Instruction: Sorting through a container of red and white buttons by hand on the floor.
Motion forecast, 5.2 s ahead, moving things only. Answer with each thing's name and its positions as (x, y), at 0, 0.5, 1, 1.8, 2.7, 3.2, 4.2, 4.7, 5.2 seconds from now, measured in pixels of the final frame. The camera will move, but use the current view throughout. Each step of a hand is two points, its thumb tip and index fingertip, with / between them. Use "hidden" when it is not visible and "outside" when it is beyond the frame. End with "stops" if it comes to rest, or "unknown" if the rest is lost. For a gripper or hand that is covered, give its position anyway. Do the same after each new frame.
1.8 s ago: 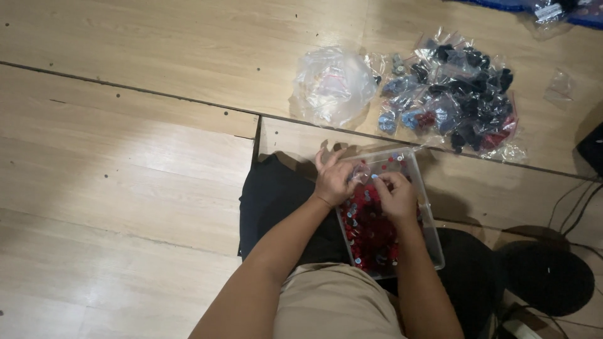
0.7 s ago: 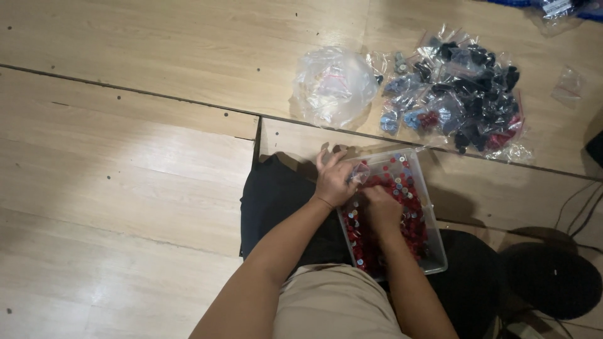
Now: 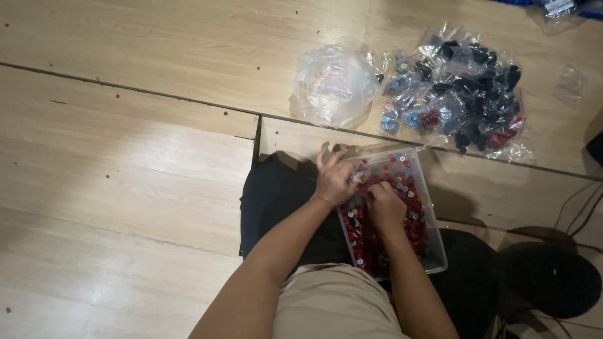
right hand: (367, 196)/(368, 193) (379, 185)/(374, 176) (354, 199)/(352, 197) (381, 204)/(390, 184) (383, 185)/(384, 187) (360, 180)/(366, 183) (361, 208)/(359, 206) (373, 186)/(369, 177) (367, 246)/(362, 242)

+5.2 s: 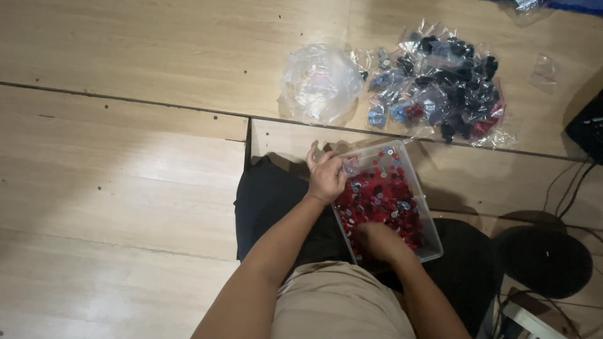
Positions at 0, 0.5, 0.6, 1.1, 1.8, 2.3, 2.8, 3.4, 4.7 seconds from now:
small zip bag of light blue buttons: (350, 167) (357, 168) (358, 168) (357, 168) (357, 169) (357, 170) (356, 183) (356, 177) (354, 174)
light blue button: hidden hidden hidden hidden (374, 200) (366, 174) hidden hidden hidden
left hand: (342, 168)/(343, 169) (348, 168)/(348, 166) (349, 167)/(349, 165) (349, 167)/(348, 167) (348, 168)/(348, 167) (347, 169)/(348, 168) (357, 196)/(362, 165) (360, 180)/(356, 165) (359, 179)/(354, 162)
right hand: (363, 241)/(358, 238) (398, 213)/(393, 203) (405, 205)/(403, 204) (371, 204)/(370, 196) (375, 203)/(379, 200) (372, 176)/(372, 171) (362, 179)/(365, 171) (366, 204)/(367, 199) (379, 194)/(380, 191)

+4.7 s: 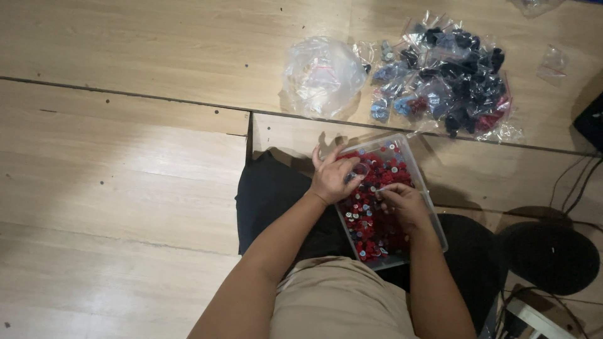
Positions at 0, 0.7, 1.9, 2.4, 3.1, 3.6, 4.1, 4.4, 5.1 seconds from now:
small zip bag of light blue buttons: (357, 172) (359, 174) (358, 175) (359, 175) (358, 173) (356, 171) (353, 176) (344, 166) (349, 166)
left hand: (362, 177)/(358, 160) (364, 179)/(360, 162) (361, 180)/(360, 163) (361, 180)/(360, 162) (360, 176)/(358, 160) (359, 172)/(356, 159) (362, 177)/(358, 161) (347, 162)/(344, 146) (351, 167)/(351, 151)
right hand: (383, 192)/(383, 189) (372, 196)/(372, 191) (380, 209)/(382, 205) (383, 202)/(390, 202) (377, 205)/(381, 203) (373, 216)/(372, 213) (358, 178)/(356, 173) (368, 179)/(371, 166) (390, 210)/(386, 208)

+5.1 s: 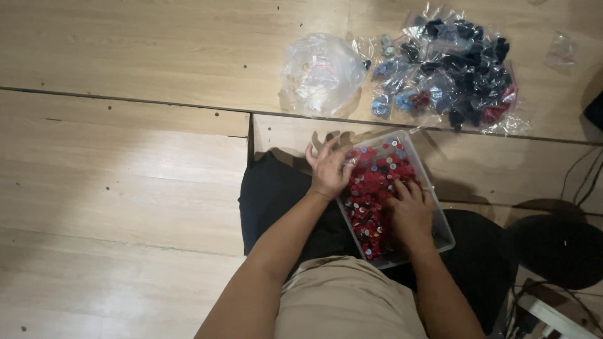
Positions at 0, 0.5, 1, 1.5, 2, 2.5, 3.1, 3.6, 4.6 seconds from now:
right hand: (393, 206)/(388, 204) (375, 195)/(372, 195) (369, 177)/(369, 175) (368, 176)/(370, 177) (356, 180)/(359, 178) (351, 173)/(350, 173) (386, 174)/(384, 170) (367, 176)/(370, 174) (384, 198)/(388, 175)

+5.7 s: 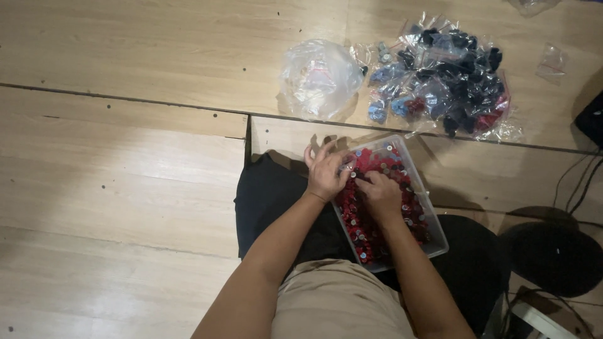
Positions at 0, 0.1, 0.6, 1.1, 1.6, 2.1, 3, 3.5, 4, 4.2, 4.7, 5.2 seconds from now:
small zip bag of light blue buttons: (347, 164) (346, 163) (346, 165) (351, 170) (350, 169) (353, 169) (356, 167) (364, 169) (362, 178) (364, 180) (369, 176) (374, 84)
left hand: (353, 163)/(348, 156) (353, 164)/(348, 154) (351, 164)/(347, 153) (349, 165)/(344, 146) (353, 167)/(345, 146) (359, 171)/(354, 153) (357, 172)/(356, 156) (355, 170)/(358, 167) (361, 181)/(361, 174) (360, 181)/(360, 180) (358, 173)/(345, 148) (342, 161)/(344, 155)
right hand: (358, 183)/(357, 183) (360, 186)/(363, 178) (357, 181)/(361, 184) (382, 198)/(383, 191) (380, 197)/(380, 195) (375, 197)/(377, 196) (370, 170)/(368, 167) (372, 169)/(376, 157) (374, 182)/(374, 181) (370, 185)/(370, 181) (380, 167)/(376, 170) (407, 164)/(413, 152)

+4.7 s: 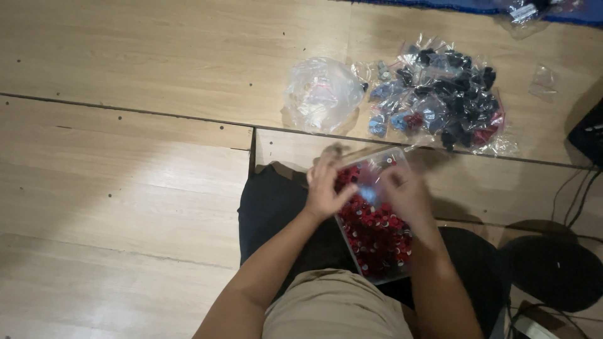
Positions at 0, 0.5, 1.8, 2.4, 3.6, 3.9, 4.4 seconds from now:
clear plastic container of buttons: (384, 214) (382, 216) (381, 211) (379, 213) (366, 193) (364, 197) (363, 199)
small zip bag of light blue buttons: (370, 188) (376, 99) stops
left hand: (359, 184)/(347, 160) (344, 173)/(345, 167) (349, 172)/(342, 152) (335, 170)/(339, 147) (319, 156)/(316, 141) (330, 155)/(317, 142) (317, 97)/(322, 87)
right hand: (381, 179)/(377, 182) (408, 177)/(414, 165) (410, 206)/(423, 177) (468, 245)/(468, 241) (410, 149)/(412, 151) (366, 180)/(368, 167) (366, 183)/(366, 174)

